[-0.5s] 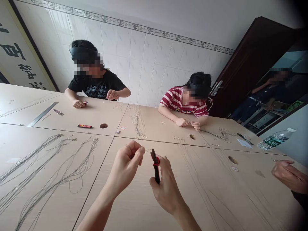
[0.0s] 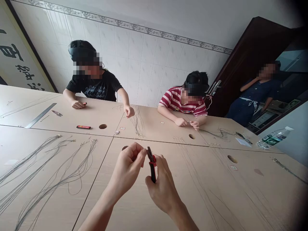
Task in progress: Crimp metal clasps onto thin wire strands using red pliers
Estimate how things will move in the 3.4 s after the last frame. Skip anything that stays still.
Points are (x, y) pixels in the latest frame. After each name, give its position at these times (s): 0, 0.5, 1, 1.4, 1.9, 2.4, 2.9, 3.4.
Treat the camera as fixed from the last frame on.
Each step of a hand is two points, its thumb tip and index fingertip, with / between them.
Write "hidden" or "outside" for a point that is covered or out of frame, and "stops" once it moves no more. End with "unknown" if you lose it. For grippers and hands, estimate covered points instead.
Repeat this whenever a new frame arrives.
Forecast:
red and black pliers: (152, 163) (152, 162) (152, 162) (153, 161) (155, 161) (157, 161) (161, 162) (162, 163)
thin wire strand with metal clasp: (146, 151) (146, 150) (147, 150) (147, 150) (150, 152) (153, 158) (156, 160) (155, 162)
left hand: (146, 149)/(141, 161) (146, 149)/(143, 161) (147, 149)/(144, 161) (146, 150)/(144, 160) (150, 151)/(148, 161) (151, 158)/(143, 168) (155, 157)/(138, 168) (153, 160)/(136, 169)
right hand: (152, 177)/(147, 161) (153, 175)/(148, 168) (152, 176)/(148, 168) (153, 176)/(151, 170) (154, 175)/(150, 168) (156, 174)/(154, 169) (159, 175)/(156, 170) (162, 175)/(158, 170)

